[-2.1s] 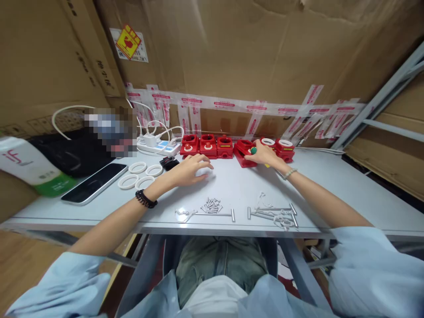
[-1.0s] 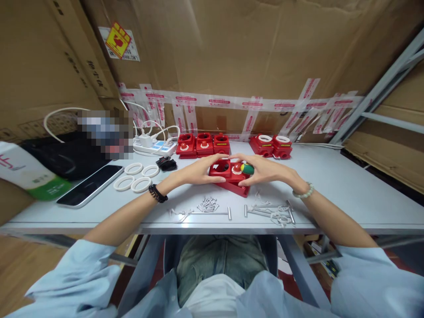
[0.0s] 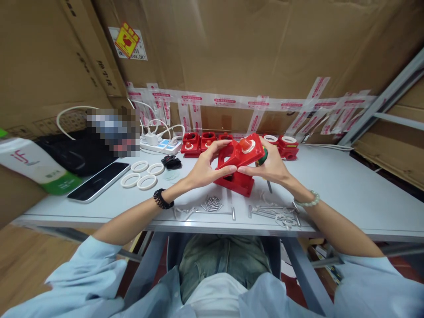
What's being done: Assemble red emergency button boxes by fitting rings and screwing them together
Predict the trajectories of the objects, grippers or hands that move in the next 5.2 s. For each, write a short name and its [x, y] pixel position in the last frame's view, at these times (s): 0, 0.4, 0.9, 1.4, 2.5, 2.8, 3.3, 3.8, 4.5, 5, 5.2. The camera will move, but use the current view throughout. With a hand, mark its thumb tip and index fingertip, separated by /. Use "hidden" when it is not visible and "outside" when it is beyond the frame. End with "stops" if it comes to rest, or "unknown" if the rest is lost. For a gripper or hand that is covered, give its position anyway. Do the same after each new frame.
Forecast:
red box cover with round opening: [240, 153] [257, 148] [256, 151] [253, 153] [249, 159] [249, 159] [249, 159] [248, 159] [247, 159] [248, 158] [245, 162]
green and yellow screwdriver: [264, 159] [277, 156] [277, 158] [272, 164] [272, 165] [272, 166] [271, 165] [269, 166] [266, 165] [267, 165] [264, 166]
white plastic ring: [156, 169] [156, 169] [156, 169] [225, 151] [232, 159] [231, 159] [231, 159] [231, 159] [230, 160] [232, 156] [230, 160]
left hand: [237, 169]/[234, 142] [172, 155]/[167, 146] [163, 174]/[157, 167] [224, 159]/[225, 143] [231, 171]/[236, 147] [230, 170]/[236, 148] [231, 172]/[235, 141] [231, 170]/[235, 147] [232, 167]/[232, 146] [233, 171]/[232, 140] [231, 168]/[233, 151]
right hand: [236, 172]/[242, 145] [251, 163]/[261, 143] [249, 168]/[259, 143] [246, 175]/[254, 139] [241, 180]/[252, 145] [241, 181]/[252, 145] [240, 180]/[252, 144] [240, 181]/[251, 144] [239, 179]/[250, 145] [240, 177]/[251, 144] [239, 180]/[248, 146]

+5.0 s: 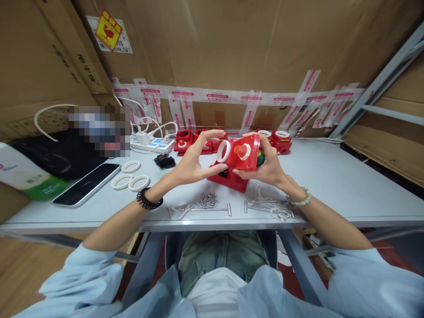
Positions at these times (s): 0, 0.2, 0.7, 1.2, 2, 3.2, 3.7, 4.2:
red box cover with round opening: [241, 153] [238, 157] [241, 154] [239, 157] [240, 155] [244, 157] [242, 155] [261, 135]
green and yellow screwdriver: [260, 159] [257, 160] [261, 159] [259, 160] [260, 160] [266, 158] [262, 157] [282, 145]
white plastic ring: [224, 151] [222, 156] [224, 153] [222, 155] [223, 155] [226, 160] [224, 156] [244, 128]
left hand: [226, 167]/[224, 136] [225, 164]/[226, 147] [226, 170]/[230, 140] [225, 164]/[225, 148] [225, 166]/[228, 142] [223, 168]/[237, 152] [224, 167]/[230, 144] [220, 152]/[217, 148]
right hand: [234, 173]/[244, 139] [233, 176]/[241, 141] [234, 175]/[244, 141] [233, 176]/[243, 141] [234, 175]/[244, 140] [240, 182]/[243, 142] [237, 177]/[242, 140] [245, 155]/[269, 119]

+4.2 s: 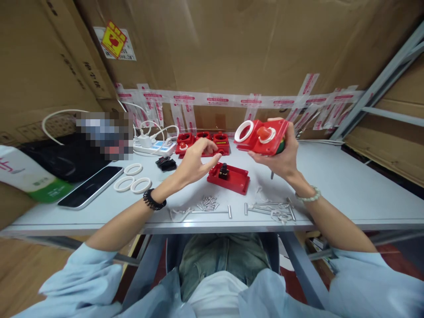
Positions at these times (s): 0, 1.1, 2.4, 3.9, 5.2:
red box cover with round opening: [260, 138] [265, 135] [251, 145] [257, 140] [256, 140]
red box base with black switch: [229, 178] [219, 177] [220, 182] stops
green and yellow screwdriver: [281, 148] [285, 147] [271, 153] [276, 149] [274, 150]
white plastic ring: [244, 132] [249, 129] [236, 143] [241, 137] [240, 138]
left hand: [221, 154]/[217, 151] [221, 165]/[220, 169] [164, 157]/[165, 156] [228, 170]/[233, 170] [223, 179]/[231, 157]
right hand: [244, 157]/[268, 122] [248, 154]/[274, 123] [242, 163]/[257, 134] [245, 158]/[263, 129] [245, 158]/[261, 130]

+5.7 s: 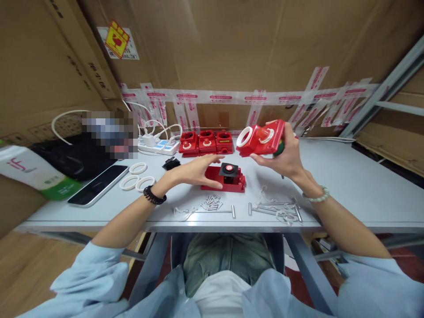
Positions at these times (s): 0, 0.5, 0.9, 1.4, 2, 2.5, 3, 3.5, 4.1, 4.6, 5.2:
red box cover with round opening: [261, 139] [260, 139] [260, 139] [260, 139] [259, 140] [259, 139] [259, 139] [262, 138] [262, 138] [262, 138] [233, 132]
white plastic ring: [244, 137] [244, 137] [244, 138] [244, 137] [243, 139] [243, 138] [243, 138] [245, 136] [245, 136] [244, 136] [218, 132]
clear round disc: hidden hidden hidden hidden hidden hidden [168, 172] [229, 164] stops
left hand: [223, 187]/[228, 158] [231, 178]/[232, 164] [231, 178]/[232, 165] [228, 175]/[229, 161] [171, 177]/[167, 172] [171, 177]/[168, 170] [174, 177]/[170, 168] [231, 170]/[232, 163] [231, 173]/[232, 165] [234, 169]/[235, 152] [232, 157]/[222, 125]
right hand: [248, 158]/[266, 128] [248, 158]/[266, 128] [248, 157]/[266, 128] [248, 157]/[265, 130] [246, 159]/[265, 129] [248, 158]/[266, 128] [248, 158]/[266, 127] [250, 156]/[268, 127] [250, 156]/[266, 126] [248, 157]/[267, 128] [256, 150]/[265, 124]

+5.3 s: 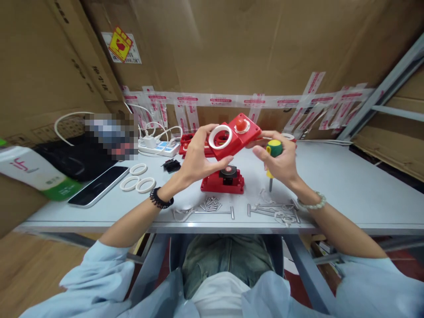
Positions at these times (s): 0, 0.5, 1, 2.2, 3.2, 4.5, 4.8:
red box cover with round opening: [233, 137] [241, 146] [228, 163] [222, 171] [223, 172] stops
green and yellow screwdriver: [273, 155] [275, 151] [261, 155] [247, 168] [250, 169] [252, 167] [242, 169]
white plastic ring: [221, 137] [243, 160] [237, 166] [229, 167] stops
left hand: [233, 159]/[222, 128] [238, 182]/[228, 118] [231, 179]/[232, 145] [229, 182]/[225, 164] [229, 183]/[228, 166] [228, 190]/[229, 170] [228, 190]/[229, 170]
right hand: [250, 150]/[255, 137] [247, 138]/[251, 138] [231, 141]/[233, 143] [236, 174]/[228, 172] [235, 182]/[232, 163] [236, 150]/[244, 154] [232, 160]/[242, 159]

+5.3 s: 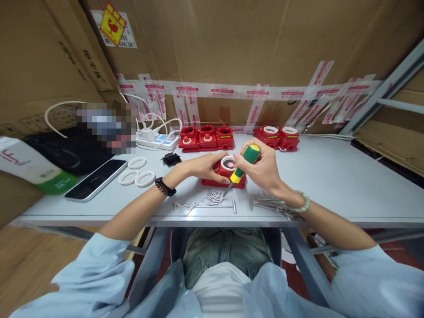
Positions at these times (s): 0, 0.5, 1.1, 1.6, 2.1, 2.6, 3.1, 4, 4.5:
green and yellow screwdriver: [242, 166] [285, 134] [273, 136] [254, 133] [251, 131] stops
right hand: [234, 154]/[243, 155] [281, 115]/[292, 122] [272, 123]/[279, 126] [247, 123]/[251, 111] [248, 135]/[242, 110] [244, 130]/[243, 108] [235, 133]/[244, 101] [246, 126]/[244, 104] [242, 128]/[241, 106]

